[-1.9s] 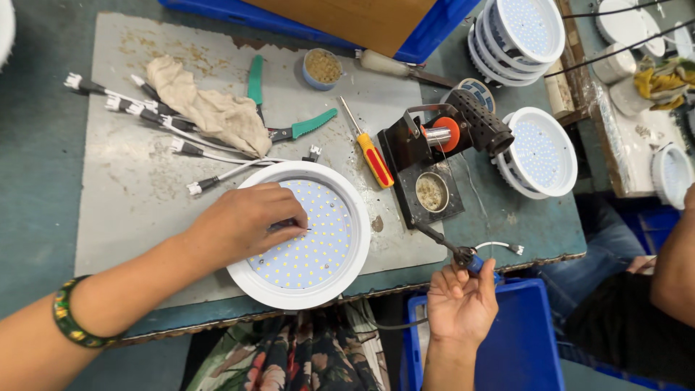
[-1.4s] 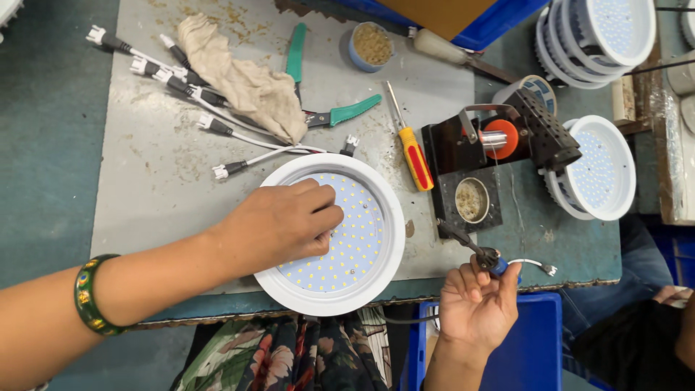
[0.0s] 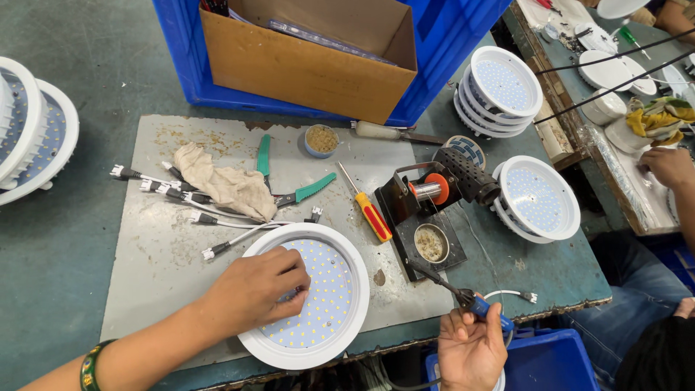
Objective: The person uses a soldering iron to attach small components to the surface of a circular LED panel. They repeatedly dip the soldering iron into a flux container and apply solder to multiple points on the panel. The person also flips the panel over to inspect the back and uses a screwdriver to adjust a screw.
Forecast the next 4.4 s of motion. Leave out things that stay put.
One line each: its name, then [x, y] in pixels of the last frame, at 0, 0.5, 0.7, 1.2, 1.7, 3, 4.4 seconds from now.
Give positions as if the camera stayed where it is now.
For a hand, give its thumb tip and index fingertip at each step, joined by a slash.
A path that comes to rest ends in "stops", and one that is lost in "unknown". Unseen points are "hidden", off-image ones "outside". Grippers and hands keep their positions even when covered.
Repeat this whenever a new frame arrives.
blue-handled soldering iron: [469, 301] [473, 301] [473, 300] [472, 300] [474, 300] [478, 305] [459, 335]
right hand: [499, 308]/[475, 298] [506, 310]/[481, 300] [505, 310]/[480, 300] [504, 310]/[480, 302] [507, 310]/[482, 305] [512, 313]/[486, 308] [510, 360]/[489, 342]

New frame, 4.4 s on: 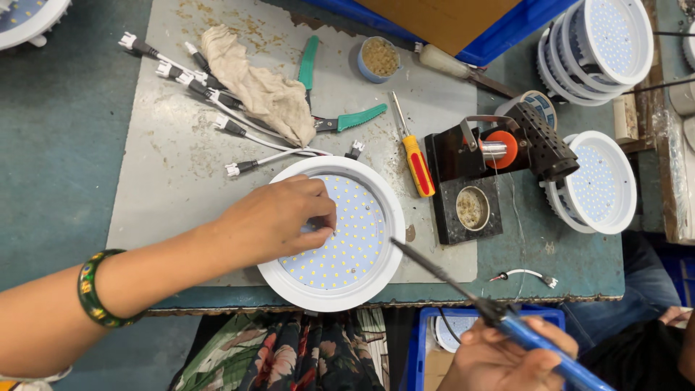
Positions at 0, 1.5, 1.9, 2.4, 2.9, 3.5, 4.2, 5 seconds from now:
blue-handled soldering iron: [497, 315] [423, 298] [419, 294] [413, 296] [410, 297] [414, 298] [408, 299] [426, 306]
right hand: [559, 359]/[527, 329] [459, 330]/[461, 303] [454, 326]/[456, 300] [442, 335]/[451, 301] [433, 341]/[447, 304] [440, 342]/[453, 306] [434, 342]/[446, 306] [464, 348]/[473, 318]

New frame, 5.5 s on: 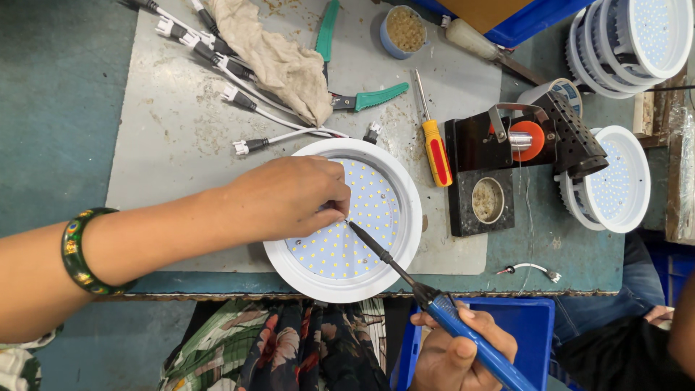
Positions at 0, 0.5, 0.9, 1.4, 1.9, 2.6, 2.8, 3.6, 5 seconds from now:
blue-handled soldering iron: [433, 300] [435, 302] [429, 302] [423, 300] [417, 306] [453, 320] [471, 301] [546, 351] [514, 284]
left hand: [337, 223]/[334, 216] [331, 223]/[328, 214] [330, 223]/[323, 214] [332, 227]/[339, 214] [331, 226]/[335, 216] [334, 225]/[334, 214] [334, 225]/[335, 215] [325, 227]/[331, 213] [319, 225]/[322, 218]
right hand: [469, 346]/[475, 314] [471, 345]/[477, 315] [465, 352]/[472, 317] [456, 347]/[465, 315] [438, 354]/[453, 322] [499, 347]/[484, 324] [501, 353]/[495, 325] outside/[564, 364] [536, 304]/[517, 295]

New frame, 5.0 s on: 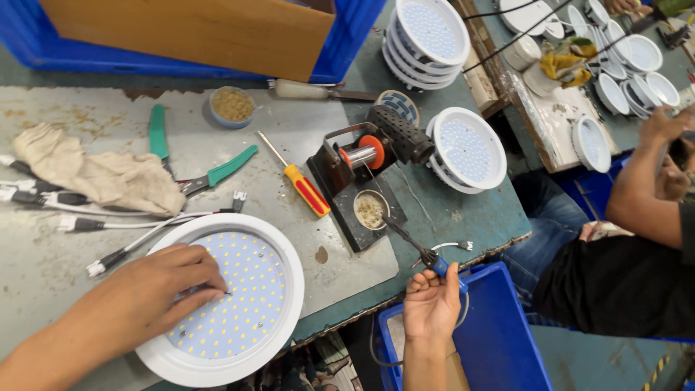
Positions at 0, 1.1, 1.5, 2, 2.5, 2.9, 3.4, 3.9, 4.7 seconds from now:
blue-handled soldering iron: [432, 260] [430, 247] [430, 247] [430, 248] [419, 249] [396, 254] [389, 265] [384, 291] [330, 320]
right hand: [457, 267]/[438, 268] [455, 258]/[434, 257] [454, 259]/[435, 259] [454, 258]/[434, 258] [441, 256]/[421, 257] [426, 259]/[402, 263] [416, 269]/[393, 274] [420, 297]/[396, 289] [352, 331]/[364, 316]

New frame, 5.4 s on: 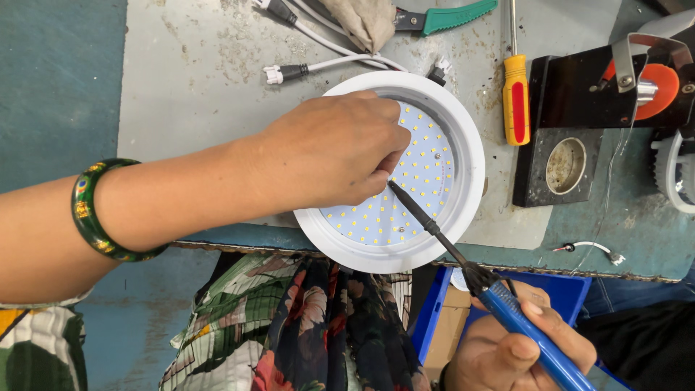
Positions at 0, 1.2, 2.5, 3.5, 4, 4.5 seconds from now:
blue-handled soldering iron: [488, 287] [502, 312] [468, 298] [586, 316] [655, 320] outside
left hand: [378, 171]/[373, 169] [377, 174]/[370, 171] [378, 185]/[377, 174] [378, 186]/[378, 172] [372, 187]/[378, 171] [374, 182]/[380, 169]
right hand: [538, 341]/[533, 309] [547, 375]/[526, 334] [493, 353]/[521, 321] [640, 375]/[601, 329] outside/[669, 334] outside

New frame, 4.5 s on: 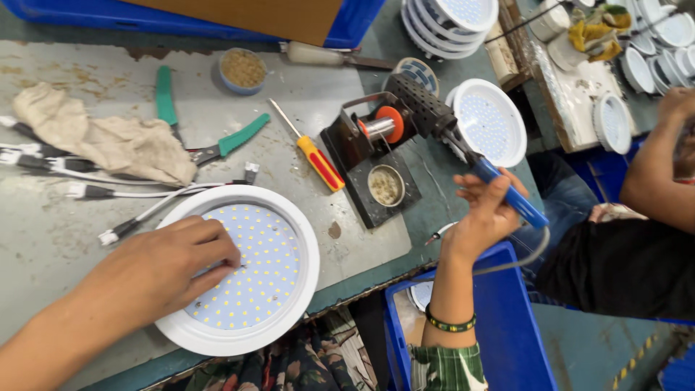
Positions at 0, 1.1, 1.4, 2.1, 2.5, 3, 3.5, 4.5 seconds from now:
blue-handled soldering iron: [478, 165] [446, 152] stops
crumpled beige cloth: [106, 139] [106, 139] [106, 139] [106, 139] [106, 139] [106, 139] [77, 148] [97, 158]
green-handled wire stripper: [198, 134] [198, 134] [198, 134] [198, 134] [198, 134] [198, 134] [172, 118] [154, 139]
left hand: [231, 276]/[232, 264] [226, 283]/[225, 271] [228, 283]/[225, 274] [234, 281]/[227, 271] [236, 277]/[228, 270] [239, 277]/[232, 269] [238, 275]/[233, 269] [217, 287]/[214, 276]
right hand: [504, 180]/[498, 170] [270, 103]/[256, 85] [270, 97]/[259, 78] [278, 276]/[262, 259] [263, 303]/[245, 276] [274, 293]/[255, 272] [160, 170]/[134, 153] [446, 174]/[461, 165]

